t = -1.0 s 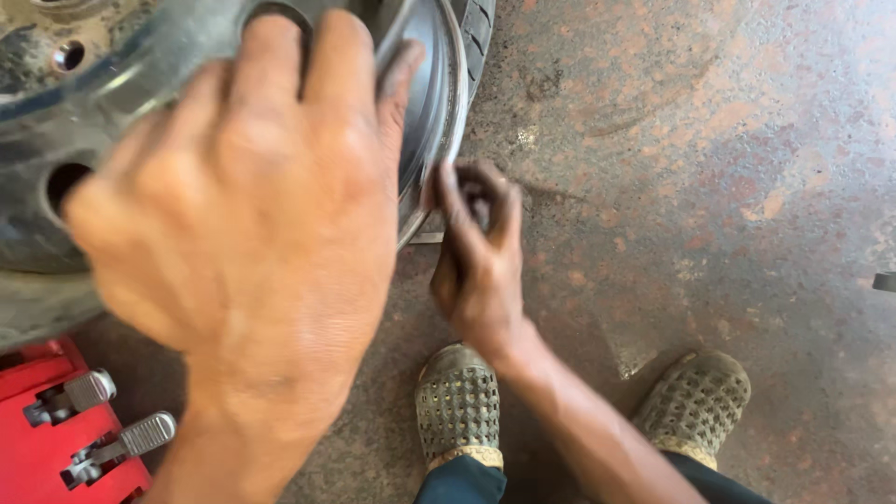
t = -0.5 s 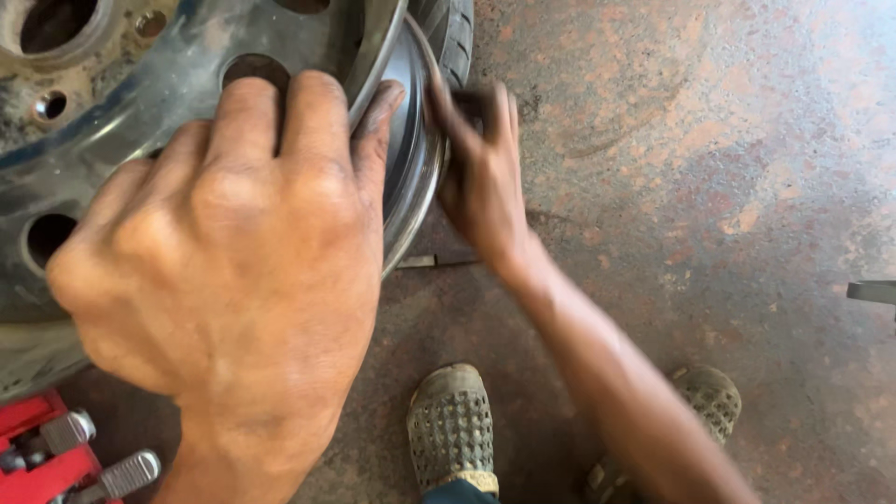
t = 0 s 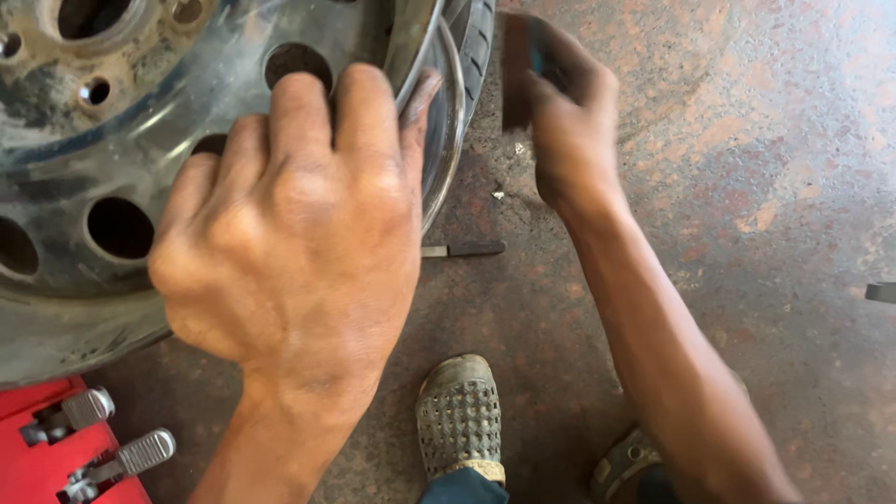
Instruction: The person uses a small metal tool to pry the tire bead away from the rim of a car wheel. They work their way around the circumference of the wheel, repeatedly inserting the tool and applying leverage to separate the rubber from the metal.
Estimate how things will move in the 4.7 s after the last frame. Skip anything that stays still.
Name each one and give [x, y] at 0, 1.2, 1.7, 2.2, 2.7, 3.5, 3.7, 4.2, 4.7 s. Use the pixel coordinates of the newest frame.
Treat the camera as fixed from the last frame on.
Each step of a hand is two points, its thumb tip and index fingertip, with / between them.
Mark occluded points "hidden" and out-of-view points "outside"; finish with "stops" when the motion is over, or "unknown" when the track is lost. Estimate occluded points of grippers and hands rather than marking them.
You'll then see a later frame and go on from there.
small dark and teal hand tool: [519, 70] [483, 144] [475, 141] [468, 138] [463, 10] [473, 5] [459, 150] [463, 154] [468, 158]
left hand: [401, 89]/[333, 134] [372, 108]/[361, 159] [360, 142]/[370, 190] [398, 146]/[360, 160] [419, 146]/[364, 147] [418, 118]/[360, 146] [393, 113]/[348, 132] [393, 119]/[359, 132] [382, 122]/[362, 146]
right hand: [521, 76]/[504, 28] [461, 123]/[486, 87] [455, 33]/[465, 8] [449, 82]/[458, 62] [436, 22]/outside [438, 23]/outside [439, 120]/[476, 96] [447, 53]/[502, 9] [447, 117]/[474, 96]

